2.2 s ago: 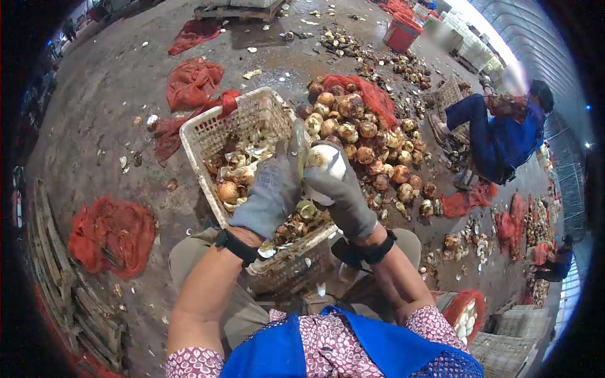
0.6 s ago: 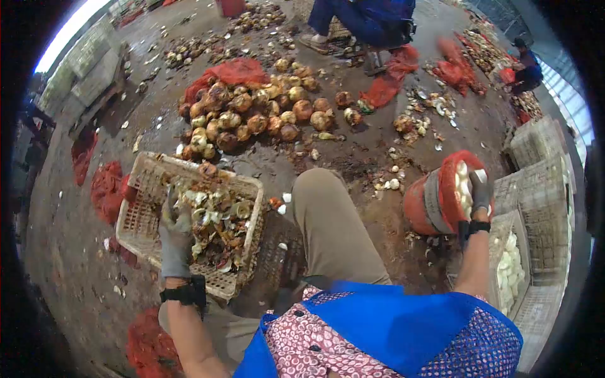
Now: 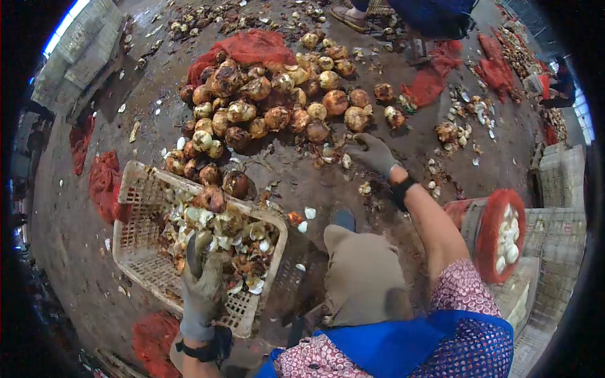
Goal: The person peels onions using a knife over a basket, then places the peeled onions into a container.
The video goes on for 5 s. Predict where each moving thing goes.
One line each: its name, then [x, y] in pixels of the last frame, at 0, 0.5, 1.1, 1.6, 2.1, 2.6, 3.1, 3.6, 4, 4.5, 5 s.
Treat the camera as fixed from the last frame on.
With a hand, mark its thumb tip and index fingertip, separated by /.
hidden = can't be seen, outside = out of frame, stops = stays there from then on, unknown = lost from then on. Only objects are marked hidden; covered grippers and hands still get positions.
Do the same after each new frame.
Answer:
curved peeling knife: [192, 253] [187, 235] [194, 253] [160, 270] [185, 300] [198, 288] [199, 285] [205, 282] [204, 290] [201, 301] [177, 283]
large onion: [356, 118] [336, 131] [253, 184] [174, 303] [167, 287] [175, 280] [174, 276] [187, 295] [209, 314] [209, 332] [229, 351]
left hand: [213, 250]/[206, 232] [209, 231]/[204, 220] [209, 261]/[220, 237] [169, 277]/[158, 256] [179, 299]/[146, 275] [195, 302]/[166, 270] [197, 300]/[172, 268] [193, 287]/[162, 257] [194, 283]/[157, 256] [188, 286]/[154, 264] [186, 274]/[186, 257]
right hand: [352, 147]/[358, 134] [342, 127]/[353, 108] [262, 213]/[243, 153] [174, 317]/[152, 253] [177, 314]/[143, 226] [180, 310]/[151, 217] [177, 307]/[153, 214] [187, 308]/[161, 246] [198, 298]/[180, 286] [208, 350]/[176, 278] [217, 351]/[187, 308]

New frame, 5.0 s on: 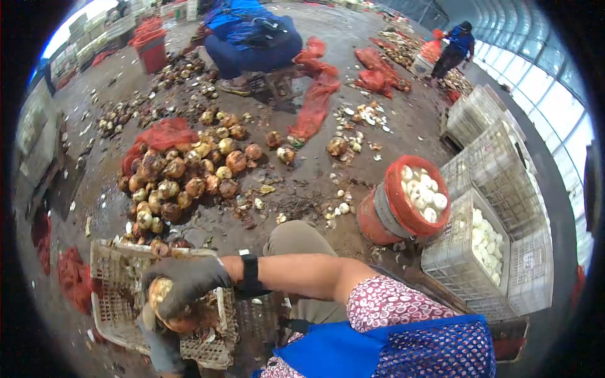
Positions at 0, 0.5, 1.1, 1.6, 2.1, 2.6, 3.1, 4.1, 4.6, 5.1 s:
curved peeling knife: [149, 317] [128, 304] [131, 286] hidden hidden hidden [159, 274] [140, 316] [133, 337] [135, 344]
large onion: [175, 304] [186, 296] [160, 278] [149, 282] [147, 294] [143, 264] [148, 264] [152, 321] [143, 322] [136, 302]
left hand: [154, 306]/[152, 294] [147, 300]/[129, 284] [138, 280]/[131, 273] [124, 292]/[134, 271] [124, 291]/[121, 284] [102, 316]/[102, 301] [160, 295]/[129, 270] [155, 305]/[132, 291] [130, 327]/[113, 303] [125, 329]/[123, 317]
right hand: [169, 310]/[149, 291] [162, 291]/[160, 295] [148, 270]/[143, 263] [136, 265]/[124, 259] [137, 278]/[130, 278] [143, 238]/[131, 246] [149, 269]/[139, 254] [145, 307]/[135, 310] [130, 311]/[130, 310] [149, 322]/[118, 280]

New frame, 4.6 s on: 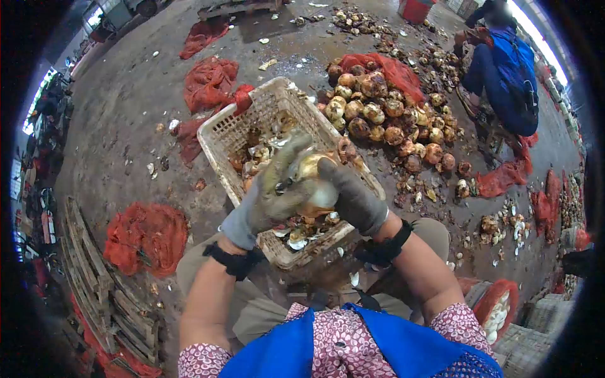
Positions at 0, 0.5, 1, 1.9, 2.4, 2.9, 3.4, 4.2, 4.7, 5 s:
curved peeling knife: [286, 180] [270, 184] [304, 188] [307, 169] [304, 155] [313, 156] [270, 127] [306, 150] [296, 156] [254, 134]
large onion: [317, 182] [325, 161] [343, 159] [342, 154] [336, 172] [332, 179] [334, 171] [333, 180] [331, 194] [325, 162]
left hand: [305, 173]/[303, 137] [286, 166]/[288, 155] [302, 204]/[298, 191] [321, 182]/[322, 173] [314, 167]/[313, 150] [315, 182]/[313, 172] [291, 154]/[301, 135] [304, 168]/[313, 150] [307, 166]/[313, 147] [289, 141]/[292, 120]
right hand: [323, 163]/[304, 159] [315, 187]/[328, 129] [338, 178]/[342, 129] [334, 171]/[353, 130] [327, 186]/[332, 154] [322, 202]/[331, 160] [337, 191]/[328, 146] [337, 190]/[323, 150] [337, 213]/[320, 165] [341, 181]/[323, 127]

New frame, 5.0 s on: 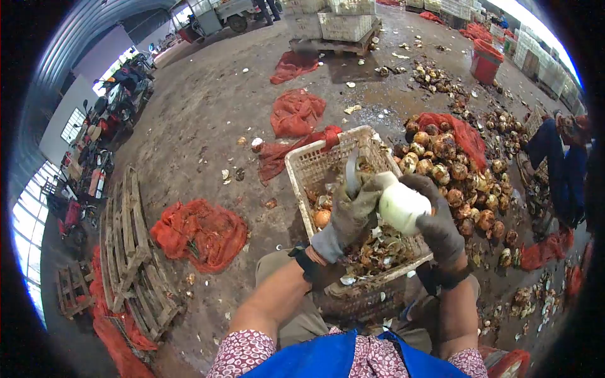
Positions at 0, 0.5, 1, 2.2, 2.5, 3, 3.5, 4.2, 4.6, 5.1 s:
curved peeling knife: [352, 174] [368, 168] [351, 162] [393, 219] [401, 232] [402, 202] [367, 183] [402, 228] [402, 221] [370, 175]
large onion: [404, 207] [409, 218] [416, 217] [430, 218] [424, 220] [430, 224] [425, 227] [424, 219] [432, 214] [426, 219]
left hand: [379, 186]/[382, 170] [382, 198]/[392, 195] [364, 165]/[378, 171] [365, 176]/[356, 151] [384, 231]/[392, 201] [393, 203]/[393, 189] [374, 200]/[375, 185] [383, 221]/[384, 203] [386, 224]/[393, 199] [393, 207]/[397, 204]
right hand: [414, 223]/[406, 181] [411, 219]/[403, 198] [433, 227]/[410, 192] [439, 232]/[424, 191] [416, 238]/[424, 196] [421, 245]/[427, 199] [414, 243]/[424, 201] [412, 235]/[428, 197] [418, 228]/[439, 190] [420, 229]/[429, 194]

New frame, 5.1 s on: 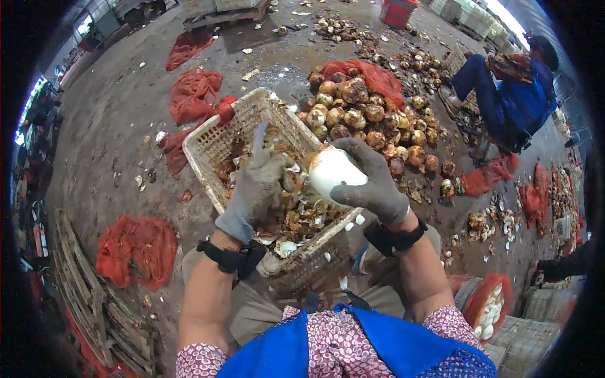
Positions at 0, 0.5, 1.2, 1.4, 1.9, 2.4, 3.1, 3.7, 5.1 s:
curved peeling knife: [259, 140] [288, 167] [253, 130] [228, 127] [280, 172] [306, 188] [253, 142] [302, 153] hidden
large onion: [336, 174] [321, 181] [316, 173] [322, 176] [334, 173] [337, 170] [343, 191] [406, 140] [362, 177]
left hand: [295, 169]/[299, 164] [297, 162]/[300, 159] [281, 142]/[288, 136] [257, 133]/[267, 130] [284, 176]/[279, 139] [297, 206]/[300, 185] [288, 149]/[301, 155] [291, 176]/[294, 174] [307, 174]/[306, 163]
right hand: [330, 188]/[333, 144] [314, 202]/[313, 154] [324, 168]/[311, 148] [336, 170]/[311, 150] [333, 197]/[327, 139] [329, 189]/[338, 138] [346, 212]/[332, 150] [448, 138]/[399, 114] [379, 173]/[364, 152]

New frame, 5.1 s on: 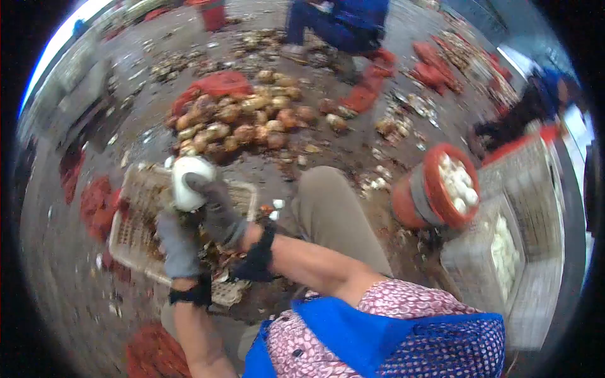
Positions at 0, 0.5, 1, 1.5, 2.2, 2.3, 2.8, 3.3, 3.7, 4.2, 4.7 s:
curved peeling knife: hidden [169, 202] [190, 210] [216, 219] [210, 247] [219, 248] [212, 241] [212, 238] [154, 194] [144, 220] [176, 210]
large onion: [192, 182] [430, 139] hidden hidden hidden hidden hidden hidden hidden hidden hidden
dark reddish-brown onion: hidden hidden hidden [214, 184] [214, 184] [214, 184] [214, 184] [213, 176] [167, 147] [167, 206] [174, 186]
left hand: [187, 207]/[183, 199] [183, 215]/[180, 194] [207, 201]/[199, 194] [216, 217]/[207, 199] [200, 247]/[188, 227] [205, 250]/[191, 229] [199, 250]/[187, 229] [202, 243]/[191, 225] [178, 187]/[144, 176] [159, 207]/[148, 191] [176, 221]/[165, 207]
right hand: [194, 171]/[185, 163] [428, 134]/[431, 125] [439, 154]/[445, 145] [247, 127]/[250, 119] [219, 130]/[216, 120] [221, 125]/[228, 118] [224, 171]/[209, 164] [211, 179]/[208, 167] [168, 117]/[157, 146] [164, 203]/[158, 201] [179, 180]/[168, 172]

